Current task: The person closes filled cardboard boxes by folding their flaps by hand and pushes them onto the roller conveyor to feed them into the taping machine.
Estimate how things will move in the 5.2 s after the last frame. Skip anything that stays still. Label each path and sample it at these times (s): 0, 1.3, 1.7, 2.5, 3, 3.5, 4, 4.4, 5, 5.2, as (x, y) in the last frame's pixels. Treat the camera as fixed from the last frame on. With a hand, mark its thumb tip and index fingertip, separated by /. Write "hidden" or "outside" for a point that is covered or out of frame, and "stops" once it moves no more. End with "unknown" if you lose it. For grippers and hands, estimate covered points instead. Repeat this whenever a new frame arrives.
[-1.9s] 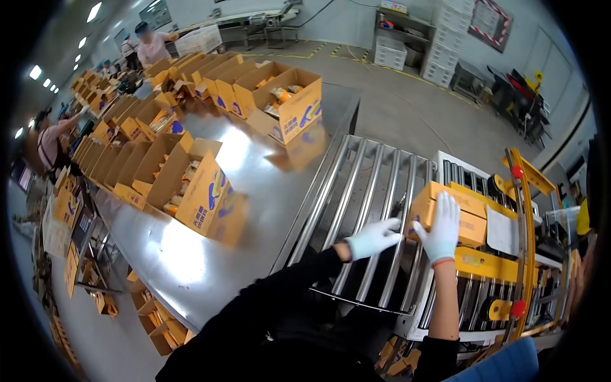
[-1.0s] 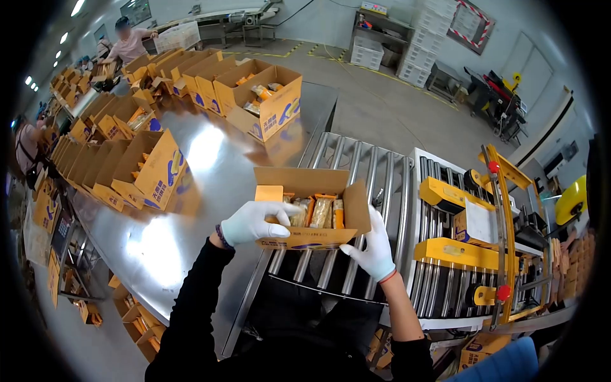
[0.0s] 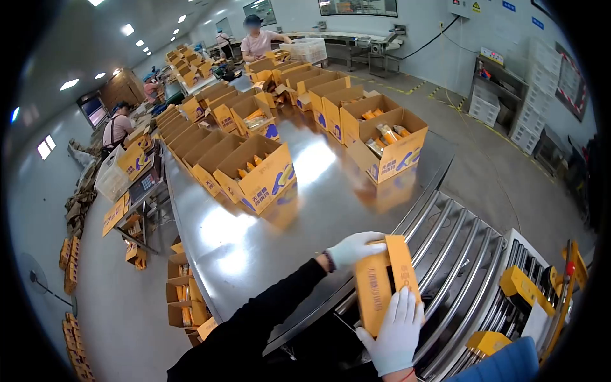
yellow cardboard snack box: (387, 285) (520, 312) (530, 333) hidden hidden hidden hidden hidden hidden hidden
yellow cardboard snack box: (256, 174) (410, 242) (427, 300) (514, 308) (520, 339) (526, 365) hidden hidden hidden hidden
yellow cardboard snack box: (221, 167) hidden hidden hidden (288, 185) (403, 334) (407, 331) (517, 330) hidden hidden
yellow cardboard snack box: (391, 145) (391, 145) (391, 145) (391, 145) (391, 145) (391, 145) (391, 145) (391, 145) (402, 145) (425, 185)
left hand: (383, 245)/(383, 235) (372, 233)/(375, 224) (389, 269)/(392, 258) (469, 295)/(473, 286) (270, 171)/(265, 164) (318, 220)/(320, 211) (347, 228)/(348, 220) (460, 294)/(465, 295) (385, 139)/(384, 133) (386, 185)/(382, 179)
right hand: (375, 326)/(404, 290) (471, 320)/(504, 298) (405, 328)/(412, 309) (467, 305)/(498, 282) (492, 321)/(514, 305) (356, 318)/(377, 295) (361, 306)/(394, 272) (455, 307)/(483, 284) (456, 320)/(462, 309) (438, 312)/(465, 296)

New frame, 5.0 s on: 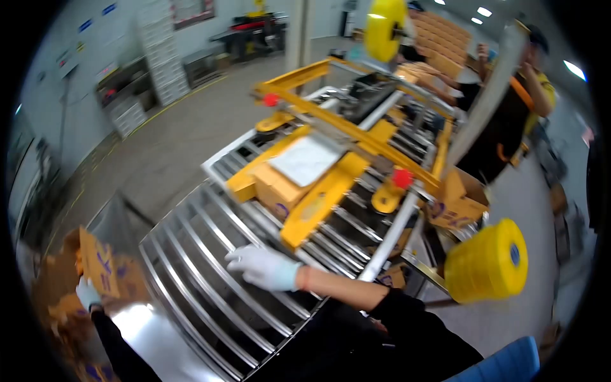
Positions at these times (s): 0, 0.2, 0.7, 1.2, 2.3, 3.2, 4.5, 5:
yellow cardboard snack box: (94, 265) (116, 278) (201, 334) (224, 243) (298, 196) hidden hidden hidden
yellow cardboard snack box: hidden hidden outside outside (154, 348) (166, 359) (266, 197) (321, 174)
yellow cardboard snack box: hidden hidden hidden outside outside outside outside (206, 339)
left hand: (89, 279)/(85, 276) (117, 311)/(113, 311) (176, 326)/(161, 322) (205, 265)/(195, 257) (192, 362)/(191, 364) (193, 374)/(187, 374) outside (161, 347)/(154, 343)
right hand: (244, 272)/(232, 266) (227, 297)/(212, 271) (219, 336)/(187, 317) (238, 270)/(209, 234) (399, 289)/(395, 270) (355, 282)/(350, 251) (230, 275)/(230, 265) (209, 338)/(180, 323)

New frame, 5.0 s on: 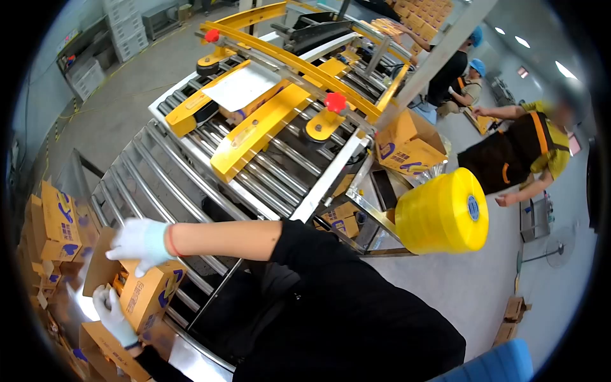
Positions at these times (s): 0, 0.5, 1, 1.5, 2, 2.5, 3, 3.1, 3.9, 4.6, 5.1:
yellow cardboard snack box: (136, 277) (135, 170) (174, 117) (190, 121) hidden hidden hidden hidden hidden hidden hidden
yellow cardboard snack box: (55, 222) (55, 222) (46, 226) (105, 258) (124, 234) (180, 120) (199, 111) (199, 111) hidden hidden hidden
yellow cardboard snack box: (114, 360) (114, 360) (114, 360) (114, 360) (114, 360) (114, 356) (122, 285) (121, 283) (190, 103) (231, 100) hidden
yellow cardboard snack box: (37, 253) (37, 253) (37, 253) (37, 253) (37, 253) (37, 253) (37, 253) (37, 253) (59, 202) (133, 242) (142, 240)
left hand: (109, 296)/(103, 292) (147, 204)/(136, 200) (61, 220)/(62, 227) (93, 245)/(102, 241) (114, 221)/(108, 225) (111, 344)/(108, 350) (120, 294)/(117, 299) (115, 282)/(110, 286) (78, 235)/(59, 221) (85, 275)/(90, 269) (107, 249)/(102, 246)
right hand: (143, 277)/(115, 262) (167, 201)/(139, 165) (182, 157)/(166, 142) (165, 254)/(149, 244) (180, 222)/(144, 188) (182, 167)/(170, 135) (163, 285)/(139, 271) (150, 280)/(128, 263) (168, 156)/(160, 125) (166, 266)/(142, 250) (153, 255)/(121, 213)

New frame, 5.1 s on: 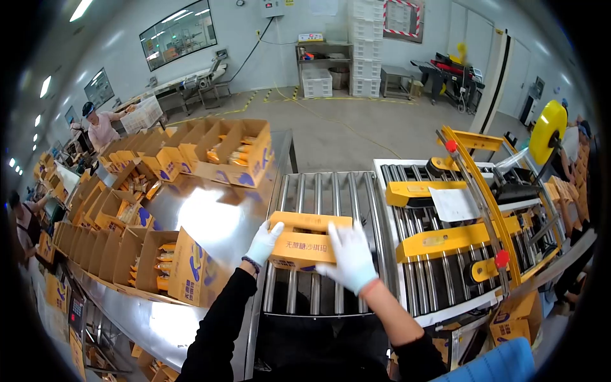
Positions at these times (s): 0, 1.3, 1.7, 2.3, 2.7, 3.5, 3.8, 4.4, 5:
yellow cardboard snack box: (240, 153) (314, 224) (315, 228) (380, 214) (414, 214) hidden hidden hidden hidden
yellow cardboard snack box: (172, 265) (172, 265) (172, 265) (172, 265) (204, 263) (289, 251) (391, 208) (438, 205) hidden
yellow cardboard snack box: (210, 150) (210, 150) (210, 150) (210, 150) (210, 150) (210, 150) (210, 150) (281, 182) (332, 240)
left hand: (284, 222)/(277, 215) (282, 192)/(274, 185) (309, 224)/(293, 227) (355, 226)/(350, 217) (246, 259)/(239, 250) (274, 234)/(269, 228) (355, 214)/(351, 202) (275, 193)/(270, 193) (313, 228)/(307, 218)
right hand: (325, 262)/(335, 221) (372, 284)/(387, 247) (336, 255)/(332, 246) (361, 232)/(361, 199) (363, 240)/(372, 207) (319, 284)/(317, 242) (354, 232)/(367, 196) (355, 241)/(381, 203) (344, 267)/(341, 248)

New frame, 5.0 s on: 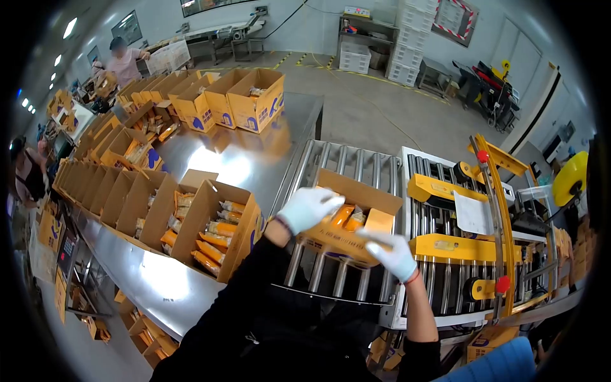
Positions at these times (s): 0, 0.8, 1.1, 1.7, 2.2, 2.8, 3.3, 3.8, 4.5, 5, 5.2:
yellow cardboard snack box: (351, 220) (426, 208) (450, 217) (450, 217) hidden hidden hidden hidden hidden hidden hidden
yellow cardboard snack box: (220, 229) (220, 229) (229, 228) (337, 220) (411, 204) (458, 222) hidden hidden hidden hidden hidden
yellow cardboard snack box: (172, 215) (172, 215) (172, 215) (172, 215) (172, 215) (230, 217) (304, 216) (308, 212) (390, 197) (463, 210) (469, 222)
yellow cardboard snack box: (257, 99) (257, 99) (257, 99) (257, 99) (257, 99) (257, 99) (257, 99) (257, 99) (257, 99) (299, 107) (314, 145)
left hand: (339, 203)/(334, 191) (328, 198)/(337, 182) (241, 186)/(236, 176) (298, 180)/(290, 169) (368, 216)/(364, 206) (243, 229)/(236, 230) (265, 197)/(269, 194) (263, 195)/(265, 189) (361, 188)/(355, 176) (292, 116)/(284, 111) (284, 160)/(279, 155)
right hand: (362, 251)/(363, 231) (400, 216)/(415, 189) (358, 266)/(364, 239) (326, 219)/(340, 185) (382, 220)/(395, 192) (352, 258)/(356, 232) (316, 244)/(314, 241) (304, 242)/(321, 201) (377, 230)/(395, 193) (414, 216)/(419, 197) (379, 224)/(400, 197)

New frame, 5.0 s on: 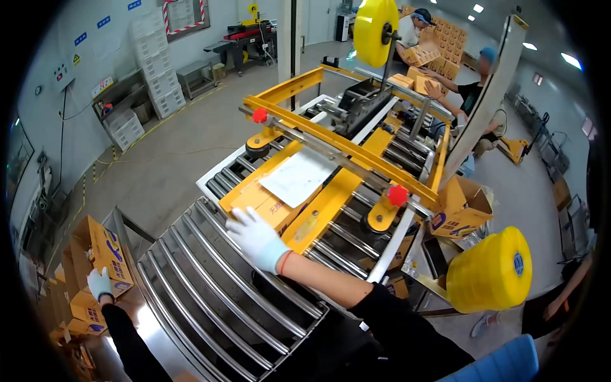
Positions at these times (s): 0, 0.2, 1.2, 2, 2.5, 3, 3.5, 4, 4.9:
yellow cardboard snack box: (270, 196) (289, 196) hidden hidden hidden hidden hidden hidden hidden
yellow cardboard snack box: (100, 258) (131, 287) (223, 272) (261, 275) hidden hidden hidden hidden hidden
yellow cardboard snack box: outside outside outside (181, 367) (186, 369) (218, 253) (262, 224) hidden hidden
yellow cardboard snack box: (83, 283) (83, 283) (83, 283) (83, 283) (83, 283) (83, 283) (113, 310) (181, 358) (258, 221)
left hand: (104, 271)/(98, 273) (131, 322)/(127, 320) (224, 281)/(221, 274) outside (157, 367)/(155, 357) (141, 266)/(131, 260) (130, 340)/(130, 339) (177, 355)/(162, 351) outside
right hand: (241, 251)/(225, 232) (221, 301)/(206, 264) (230, 274)/(205, 243) outside/(202, 380) (235, 377)/(194, 359) (229, 254)/(210, 234) (233, 302)/(215, 264) (208, 356)/(174, 337) (248, 239)/(230, 223)

